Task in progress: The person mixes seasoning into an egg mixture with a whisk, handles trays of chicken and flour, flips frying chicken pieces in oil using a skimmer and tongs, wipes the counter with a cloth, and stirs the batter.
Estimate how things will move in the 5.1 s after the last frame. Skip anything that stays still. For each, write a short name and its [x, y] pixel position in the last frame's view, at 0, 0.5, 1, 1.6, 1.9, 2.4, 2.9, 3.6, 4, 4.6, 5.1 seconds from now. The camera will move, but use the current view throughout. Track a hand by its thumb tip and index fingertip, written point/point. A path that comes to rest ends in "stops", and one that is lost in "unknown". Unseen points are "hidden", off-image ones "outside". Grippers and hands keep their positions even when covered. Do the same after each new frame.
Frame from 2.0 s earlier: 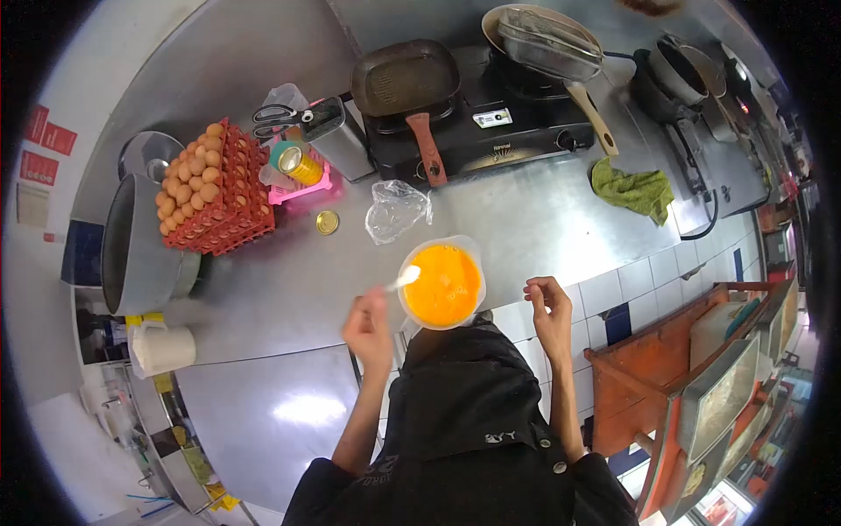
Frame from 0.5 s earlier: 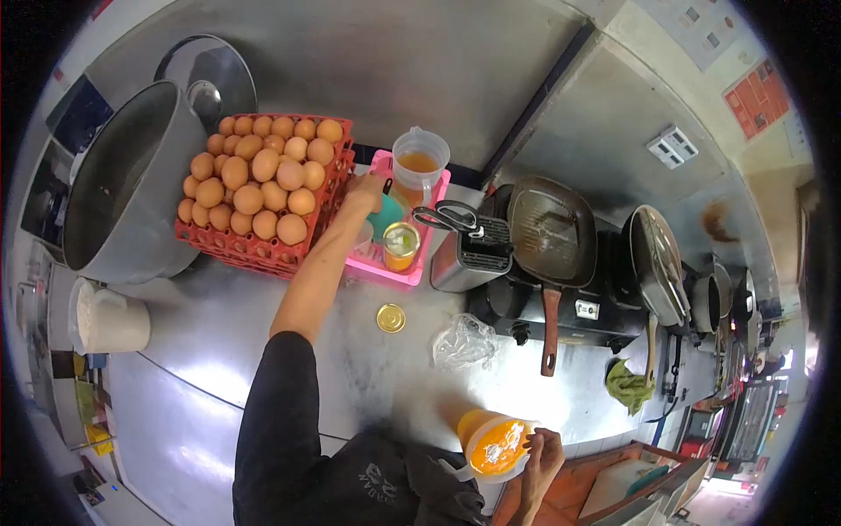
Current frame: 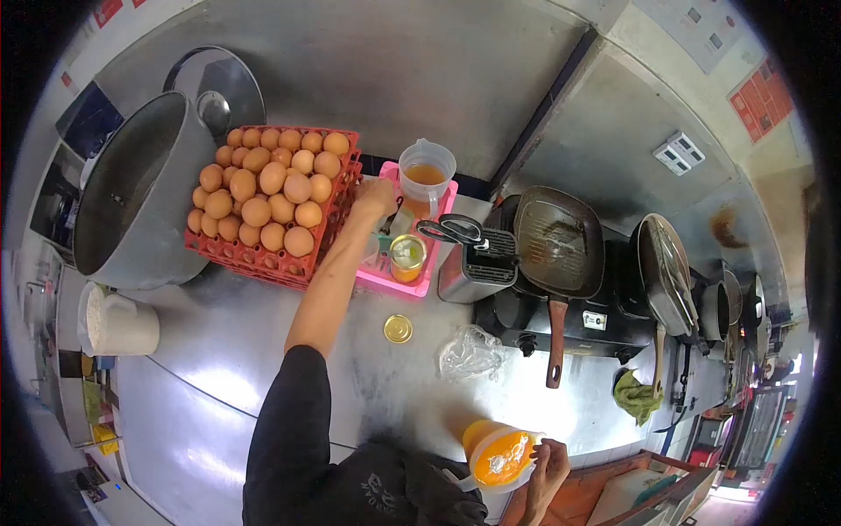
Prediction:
clear plastic jug of egg mixture: [501, 456] [501, 456] [501, 456] [501, 456] [501, 456] [501, 456] [501, 456] [509, 461] [505, 462] [529, 474] [559, 514]
black-handled measuring spoon: [394, 210] [390, 196] [388, 206] [395, 219] [437, 361] [522, 465] [380, 252] hidden hidden hidden hidden
metal balloon whisk: [673, 274] [673, 274] [673, 274] [673, 274] [673, 274] [673, 274] [673, 274] [673, 274] [676, 280] [660, 235] [758, 368]
left hand: [387, 209]/[383, 203] [391, 189]/[384, 188] [386, 187]/[381, 185] [381, 192]/[385, 201] [423, 335]/[425, 339] [502, 476]/[510, 476] [361, 252]/[365, 242] [500, 382]/[503, 374] [698, 323]/[698, 310] [684, 269]/[690, 265] unknown
right hand: [547, 447]/[542, 445] [544, 447]/[540, 444] [544, 444]/[540, 443] [550, 451]/[546, 448] [568, 463]/[565, 458] [571, 481]/[568, 476] [555, 479]/[547, 481] [476, 494]/[463, 480] [506, 499]/[485, 493] [531, 492]/[527, 480] outside

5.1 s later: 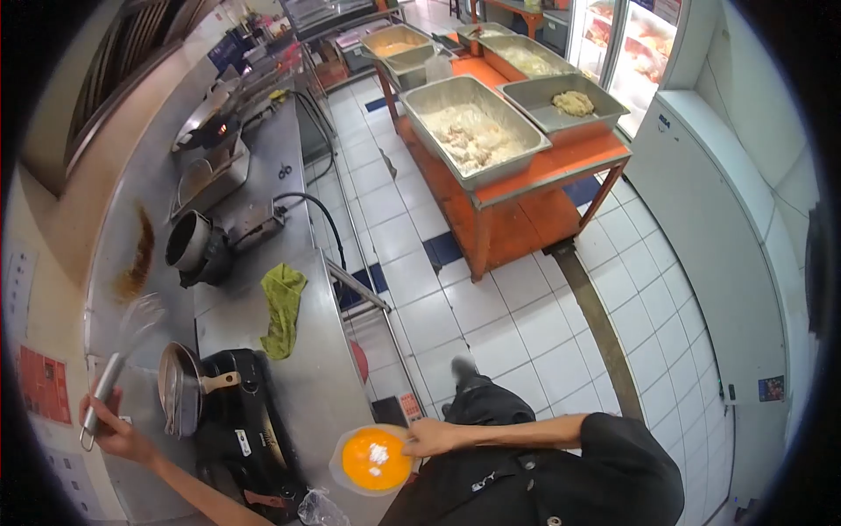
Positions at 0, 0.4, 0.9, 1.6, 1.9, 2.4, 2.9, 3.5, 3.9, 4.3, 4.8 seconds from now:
clear plastic jug of egg mixture: [373, 459] [482, 321] [582, 213] [579, 170] [573, 172] [573, 165] [570, 167] [620, 199] [638, 212] stops
metal balloon whisk: [120, 359] [462, 290] [589, 209] [571, 175] [561, 175] [561, 161] [555, 153] [612, 184] [640, 190] stops
large steel pan of floured chicken: [472, 128] [472, 128] [472, 128] [477, 123] [469, 128] [464, 126] [444, 108] [488, 105] [462, 89] [427, 70] [447, 3]
large steel pan of orange flour: [396, 45] [396, 45] [396, 45] [396, 45] [396, 45] [396, 45] [396, 45] [396, 45] [396, 45] [396, 45] [473, 64]
left hand: [92, 400]/[88, 392] [493, 256]/[485, 248] [588, 182]/[587, 168] [449, 142]/[446, 141] [442, 165]/[437, 160] [441, 168]/[437, 165] [413, 133]/[413, 130] [449, 142]/[441, 139] [419, 170]/[406, 171] [388, 165]/[375, 169] [405, 71]/[400, 71]
right hand: [406, 454]/[419, 446] [523, 326]/[529, 337] [606, 225]/[606, 237] [598, 175]/[598, 183] [593, 176]/[594, 184] [593, 166]/[592, 172] [579, 162]/[572, 172] [635, 199]/[628, 205] [599, 199]/[600, 207] [532, 86]/[533, 92] [505, 39]/[508, 43]

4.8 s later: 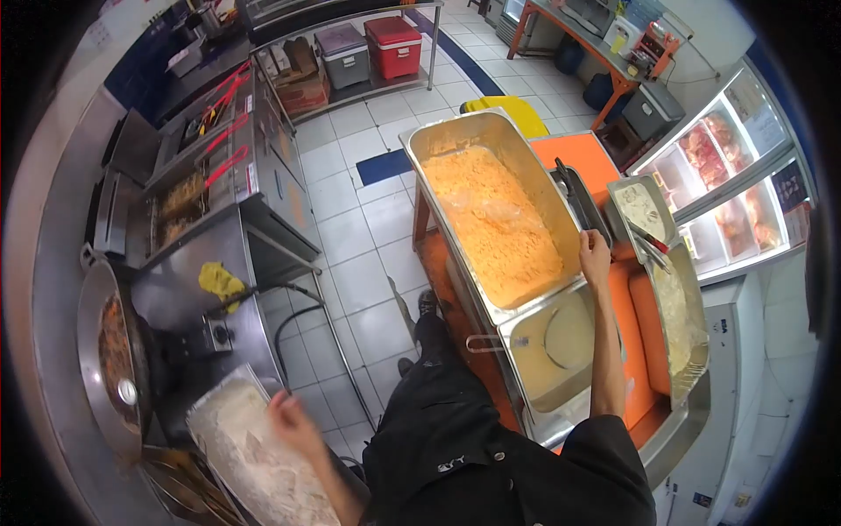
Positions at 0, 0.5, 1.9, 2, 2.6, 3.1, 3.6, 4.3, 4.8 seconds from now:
large steel pan of orange flour: [494, 217] [469, 219] [459, 146] [451, 143] [444, 151] [500, 126] [595, 495] [466, 519] [480, 433]
left hand: [291, 401]/[284, 394] [438, 185]/[440, 196] [449, 35]/[433, 41] [455, 35]/[438, 39] [439, 43]/[423, 49] outside [588, 297]/[625, 291] [453, 457]/[446, 450] [507, 400]/[510, 391]
right hand: [585, 231]/[586, 237] [582, 214]/[571, 233] [503, 247]/[485, 239] [508, 251]/[489, 235] [485, 268]/[461, 255] [531, 202]/[536, 217] unknown

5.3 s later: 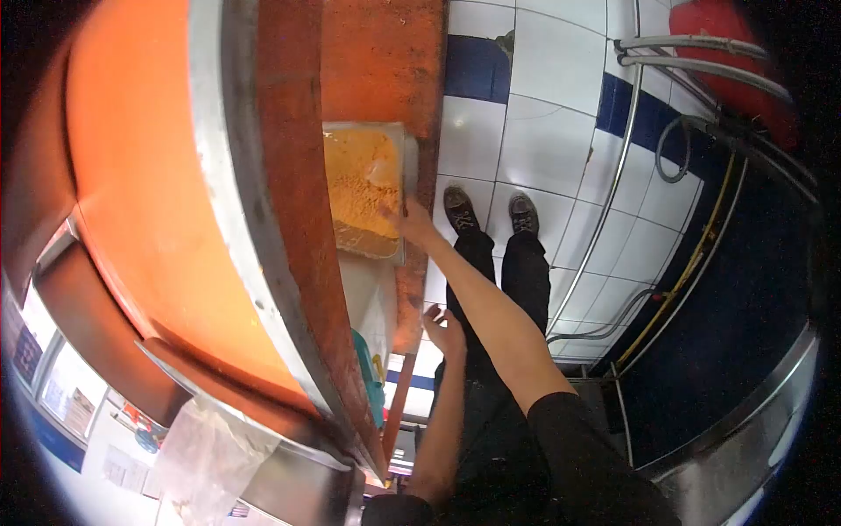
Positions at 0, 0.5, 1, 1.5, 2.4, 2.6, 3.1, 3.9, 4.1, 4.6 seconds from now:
large steel pan of floured chicken: [681, 485] [681, 485] [681, 485] [665, 487] outside outside [356, 500] [346, 511] stops
large steel pan of orange flour: [363, 188] [349, 201] [349, 201] hidden hidden hidden hidden hidden hidden hidden
shallow steel tray: [256, 462] [256, 462] [256, 462] [256, 462] [256, 462] [256, 462] [256, 462] [258, 447] [261, 449] [257, 508]
black tongs: [253, 447] [253, 447] [253, 447] [253, 447] [253, 447] [253, 447] [253, 447] [259, 440] [252, 441] [256, 504]
square steel pan of batter: [279, 490] [279, 490] [279, 490] [279, 490] [279, 490] [279, 490] [279, 490] outside stops
left hand: [447, 311]/[435, 307] [450, 313]/[444, 307] [730, 488]/[725, 470] unknown
right hand: [377, 210]/[400, 195] [432, 250]/[439, 251] outside outside/[601, 525] outside outside outside outside outside outside

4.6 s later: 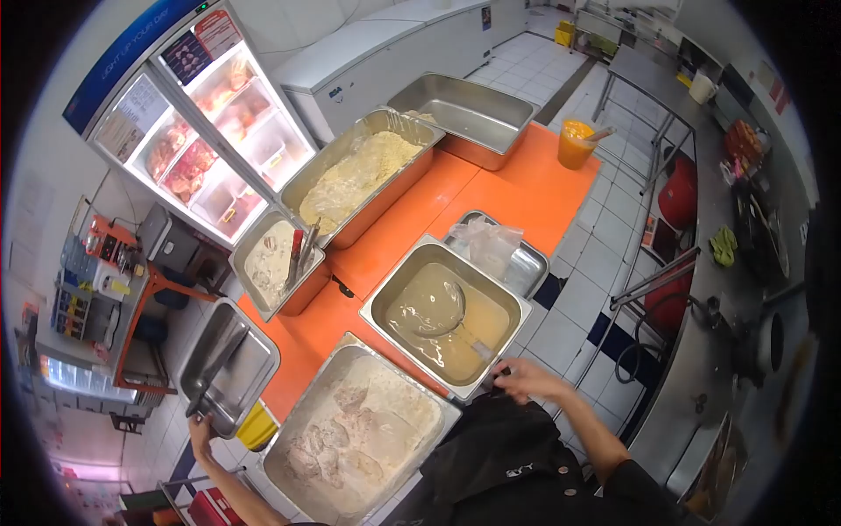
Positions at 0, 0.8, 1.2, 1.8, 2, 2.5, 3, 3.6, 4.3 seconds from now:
metal balloon whisk: [595, 135] [595, 135] [595, 135] [595, 135] [595, 135] [595, 135] [595, 135] [571, 121] [567, 140]
shallow steel tray: [229, 368] [435, 324] [430, 325] [433, 322] [435, 326] [443, 321] stops
black tongs: [217, 371] [430, 305] [434, 299] [441, 292] [439, 297] [450, 296] stops
wire skimmer: [470, 339] [518, 313] [518, 313] [510, 314] [514, 316] [524, 318] [524, 318] hidden hidden
left hand: [210, 414]/[205, 408] [375, 295]/[374, 282] [380, 294]/[367, 276] [292, 496]/[295, 504] [291, 492]/[295, 498] [281, 456]/[267, 456] [624, 258]/[624, 249] [578, 89]/[584, 103] [563, 110]/[576, 118]
right hand: [498, 380]/[496, 375] [572, 300]/[546, 310] [552, 313]/[544, 315] [482, 358]/[496, 348] [483, 364]/[492, 351] [521, 365]/[517, 372] [637, 346]/[634, 349] [661, 187]/[660, 189] [608, 133]/[592, 113]

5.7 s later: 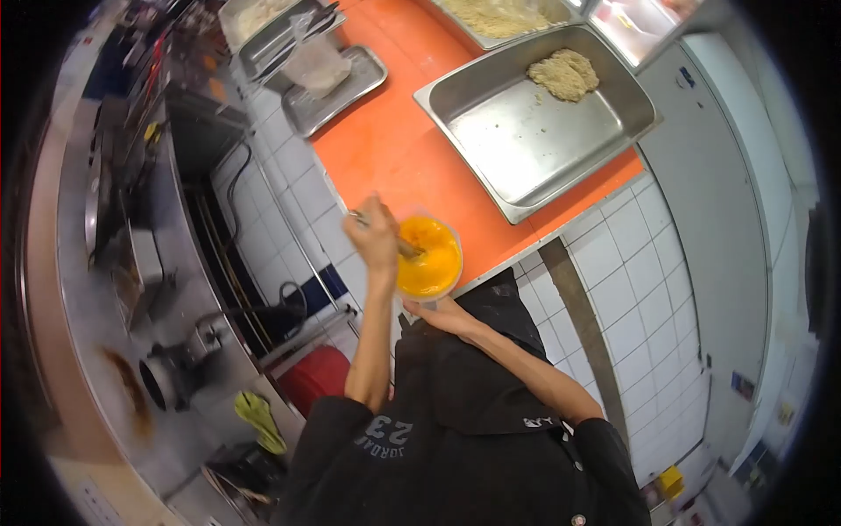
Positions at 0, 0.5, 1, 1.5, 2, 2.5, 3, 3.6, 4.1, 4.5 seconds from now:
clear plastic jug of egg mixture: [426, 258] [421, 249] [426, 242] stops
metal balloon whisk: [396, 241] [387, 248] [391, 237] [387, 234] [375, 227] [374, 229] [391, 222] [392, 232] stops
left hand: [373, 194]/[382, 219] [338, 211]/[358, 235] [351, 197]/[363, 224] [340, 186]/[348, 218] [333, 182]/[349, 212] [342, 175]/[356, 194] [341, 189]/[358, 211] [352, 179]/[371, 202] [369, 171]/[386, 191] [366, 168]/[384, 187]
right hand: [406, 301]/[405, 288] [414, 301]/[409, 293] [415, 298]/[413, 292] [414, 292]/[412, 288] [412, 282]/[411, 281] [415, 282]/[414, 283] [419, 284]/[419, 285] stops

